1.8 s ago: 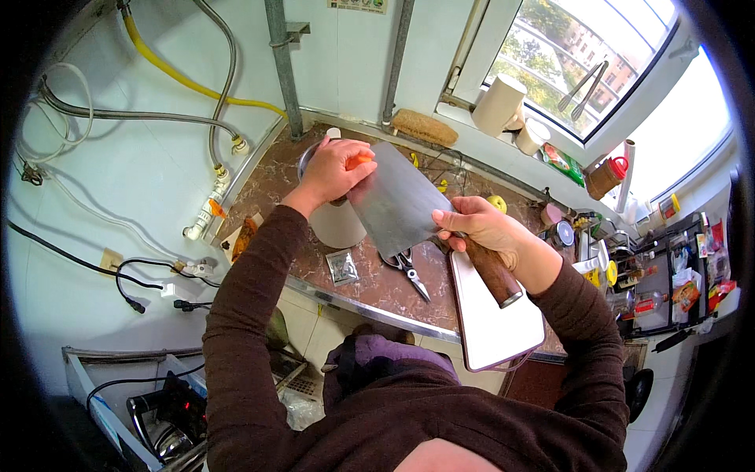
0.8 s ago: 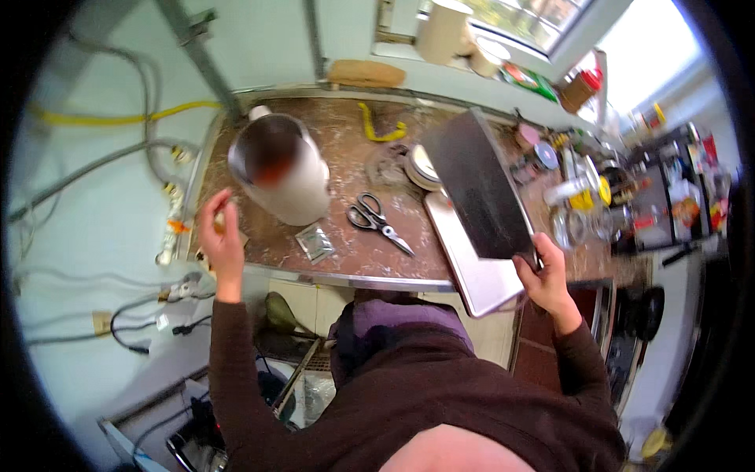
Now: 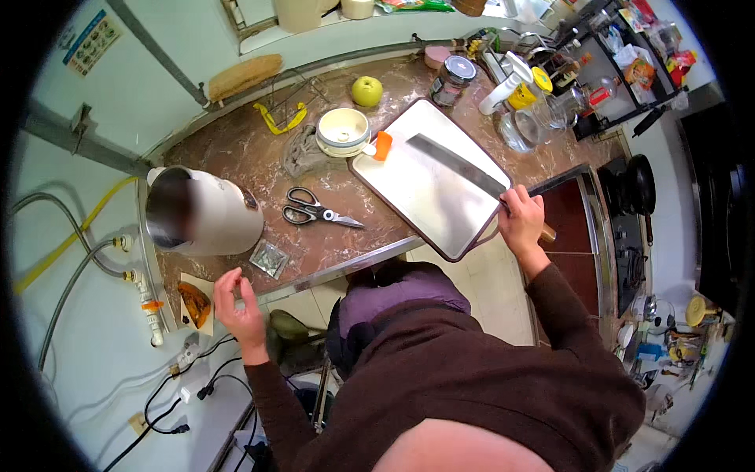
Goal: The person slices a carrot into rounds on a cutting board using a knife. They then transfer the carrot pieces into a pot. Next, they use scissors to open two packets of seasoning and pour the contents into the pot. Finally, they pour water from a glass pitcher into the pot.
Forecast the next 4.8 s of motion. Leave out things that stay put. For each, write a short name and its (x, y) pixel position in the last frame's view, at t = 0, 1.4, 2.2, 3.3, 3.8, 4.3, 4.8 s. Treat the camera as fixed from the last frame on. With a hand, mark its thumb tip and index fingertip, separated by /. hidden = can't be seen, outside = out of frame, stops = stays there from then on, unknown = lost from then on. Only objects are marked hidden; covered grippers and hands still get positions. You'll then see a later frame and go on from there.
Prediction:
cleaver with wooden handle: (466, 171) (483, 180) (500, 213) stops
left hand: (243, 280)/(239, 270) (425, 195)/(429, 191) (578, 300)/(570, 303) (625, 363)/(622, 361) (611, 395)/(613, 392) (605, 407)/(606, 404) (600, 409)/(602, 405)
right hand: (506, 205)/(506, 201) (484, 235)/(494, 225) (528, 358)/(530, 358) (494, 410)/(491, 412) (521, 436)/(517, 435) (515, 439)/(512, 438) (529, 440)/(525, 439)

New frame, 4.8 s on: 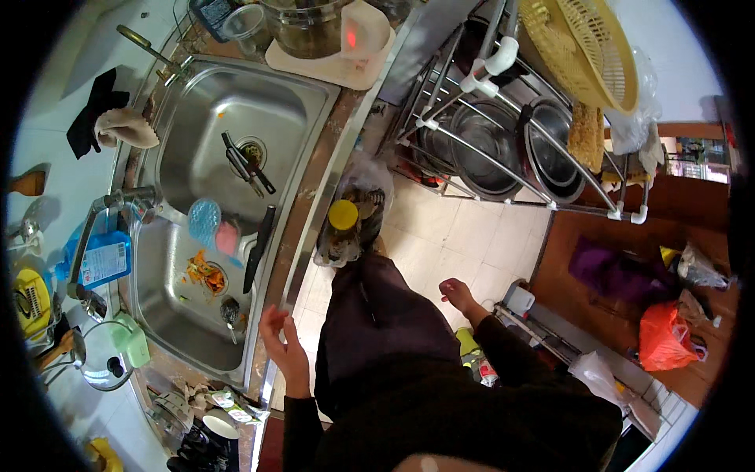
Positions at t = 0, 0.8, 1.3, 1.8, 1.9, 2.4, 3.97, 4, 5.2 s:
left hand: (286, 319)/(273, 307) (294, 320)/(281, 311) (290, 356)/(279, 351) (294, 357)/(285, 351) (294, 355)/(285, 349) (302, 354)/(290, 350) (280, 457)/(282, 444) (278, 457)/(281, 444) (277, 443)/(283, 434)
right hand: (440, 286)/(440, 288) (373, 177)/(374, 172) (290, 73)/(293, 66) (298, 67)/(294, 56) (302, 64)/(299, 51) (308, 52)/(307, 45) (28, 281)/(29, 274) unknown

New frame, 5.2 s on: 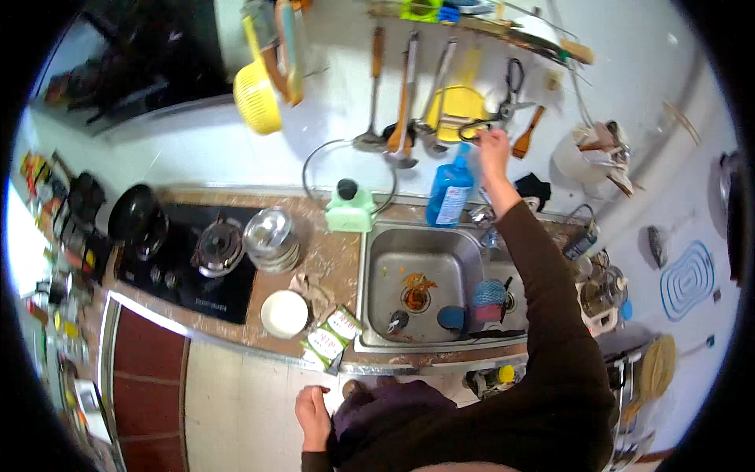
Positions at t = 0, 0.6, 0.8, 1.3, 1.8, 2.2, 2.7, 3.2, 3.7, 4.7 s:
black-handled scissors: (501, 109) (415, 269) (384, 340) (372, 352) (404, 359) (430, 363) (424, 351) (422, 338) (350, 351) (96, 384)
green and white milk pouch: (323, 345) (323, 345) (323, 345) (323, 345) (323, 345) (320, 346) (319, 352) (336, 347) (270, 396) (134, 418)
green and white milk pouch: (343, 324) (343, 324) (343, 324) (343, 324) (343, 324) (343, 324) (343, 324) (340, 333) (264, 380) (114, 405)
left hand: (316, 389)/(327, 393) (330, 384)/(334, 383) (356, 372)/(350, 357) (382, 361)/(386, 351) (384, 352)/(394, 348) (349, 348)/(330, 307) (343, 353)/(315, 327) (346, 361)/(319, 337) (293, 399)/(257, 394) (147, 419)/(126, 418)
right hand: (481, 130)/(485, 134) (430, 274)/(428, 265) (398, 334)/(393, 329) (395, 382)/(397, 365) (402, 387)/(407, 377) (425, 381)/(423, 381) (421, 368)/(422, 372) (423, 356)/(422, 358) (369, 381)/(369, 366) (127, 397)/(133, 394)

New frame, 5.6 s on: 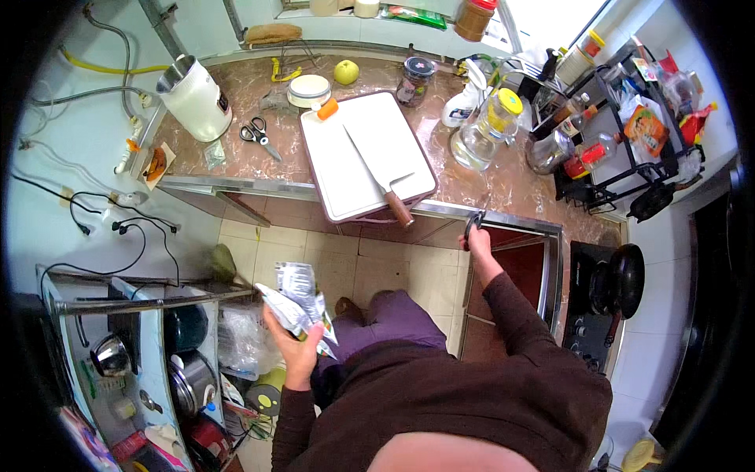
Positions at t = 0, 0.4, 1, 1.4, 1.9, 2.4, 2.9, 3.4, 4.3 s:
black-handled scissors: (478, 219) (488, 185) (474, 181) stops
kitchen shears with black and grey handles: (261, 137) (261, 137) (261, 137) (261, 137) (265, 144) (308, 139) (285, 126) (254, 122) (190, 83)
green and white milk pouch: (287, 310) (248, 245) (208, 184) (176, 178) (172, 182) (238, 137) (242, 130) (197, 128) (157, 120)
green and white milk pouch: (301, 287) (260, 221) (223, 170) (192, 168) (190, 176) (251, 131) (258, 123) (243, 132) (243, 132)
left hand: (319, 323)/(273, 295) (279, 261)/(246, 240) (233, 205)/(214, 191) (197, 202)/(186, 185) (194, 205)/(185, 191) (246, 164)/(234, 139) (250, 154)/(237, 128) (221, 144)/(198, 130) (186, 116)/(148, 125)
right hand: (469, 220)/(462, 235) (481, 197)/(488, 205) (435, 164)/(443, 160) (264, 138)/(255, 138) (277, 138)/(276, 135) (320, 155)/(329, 157) (283, 151)/(282, 159) (250, 152)/(262, 148) (190, 122)/(200, 104)

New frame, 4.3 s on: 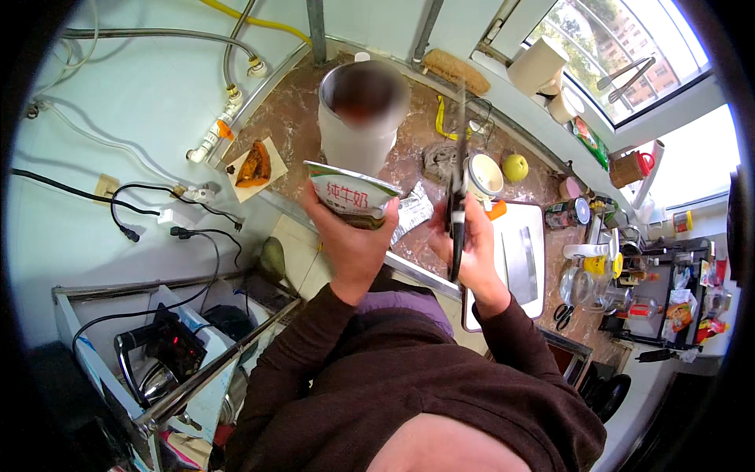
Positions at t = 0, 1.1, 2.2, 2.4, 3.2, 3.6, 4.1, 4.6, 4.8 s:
kitchen shears with black and grey handles: (457, 195) (446, 167) (435, 201) (434, 200) (449, 211) (443, 205) (448, 209) stops
green and white milk pouch: (353, 196) (390, 204) (389, 214) (389, 208) (409, 202) (394, 181) (350, 159) (319, 139) (317, 139)
left hand: (397, 205)/(314, 175) (375, 188)/(372, 186) (373, 180)/(367, 184) (377, 177)/(372, 179) (402, 184)/(395, 185) (370, 163)/(363, 160) (318, 124)/(315, 127) (324, 88)/(321, 98) (329, 87)/(320, 98)
right hand: (423, 241)/(438, 214) (414, 197)/(431, 180) (445, 245)/(474, 222) (442, 244)/(469, 228) (444, 226)/(459, 227) (443, 232)/(456, 222) (390, 214)/(397, 159) (325, 162)/(325, 151) (332, 143)/(317, 144)

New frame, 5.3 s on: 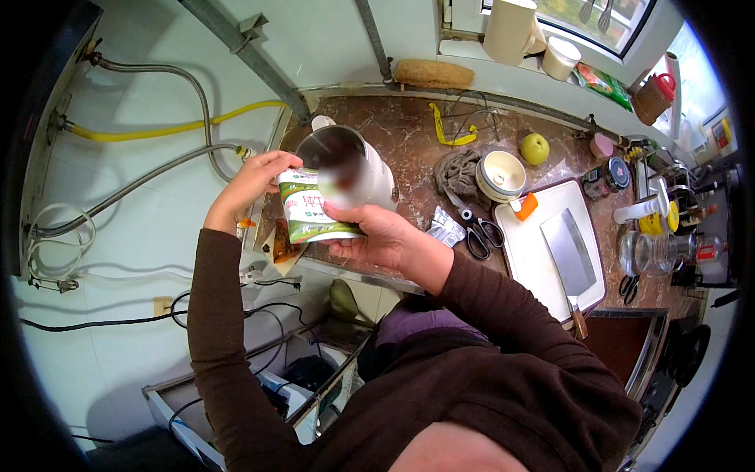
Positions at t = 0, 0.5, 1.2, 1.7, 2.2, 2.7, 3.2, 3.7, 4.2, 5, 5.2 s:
green and white milk pouch: (316, 206) (317, 184) (340, 166) (335, 153) (330, 142) (330, 143) (331, 141) (330, 138) (331, 140) (339, 135) (338, 134)
left hand: (289, 155)/(299, 167) (284, 171)/(295, 148) (305, 170)/(304, 164) (300, 165)/(299, 164) (302, 166)/(298, 164) (315, 168)/(306, 156) (315, 164)/(306, 160) (312, 161)/(305, 157) (315, 160)/(307, 151) (315, 169)/(307, 161) (316, 168)/(307, 161)
right hand: (326, 204)/(319, 212) (339, 188)/(328, 201) (369, 166)/(360, 173) (354, 161)/(359, 164) (350, 142)/(350, 134) (346, 145)/(348, 139) (347, 148)/(349, 135) (340, 156)/(341, 135) (340, 143)/(343, 128) (361, 140)/(360, 124) (362, 142)/(359, 123)

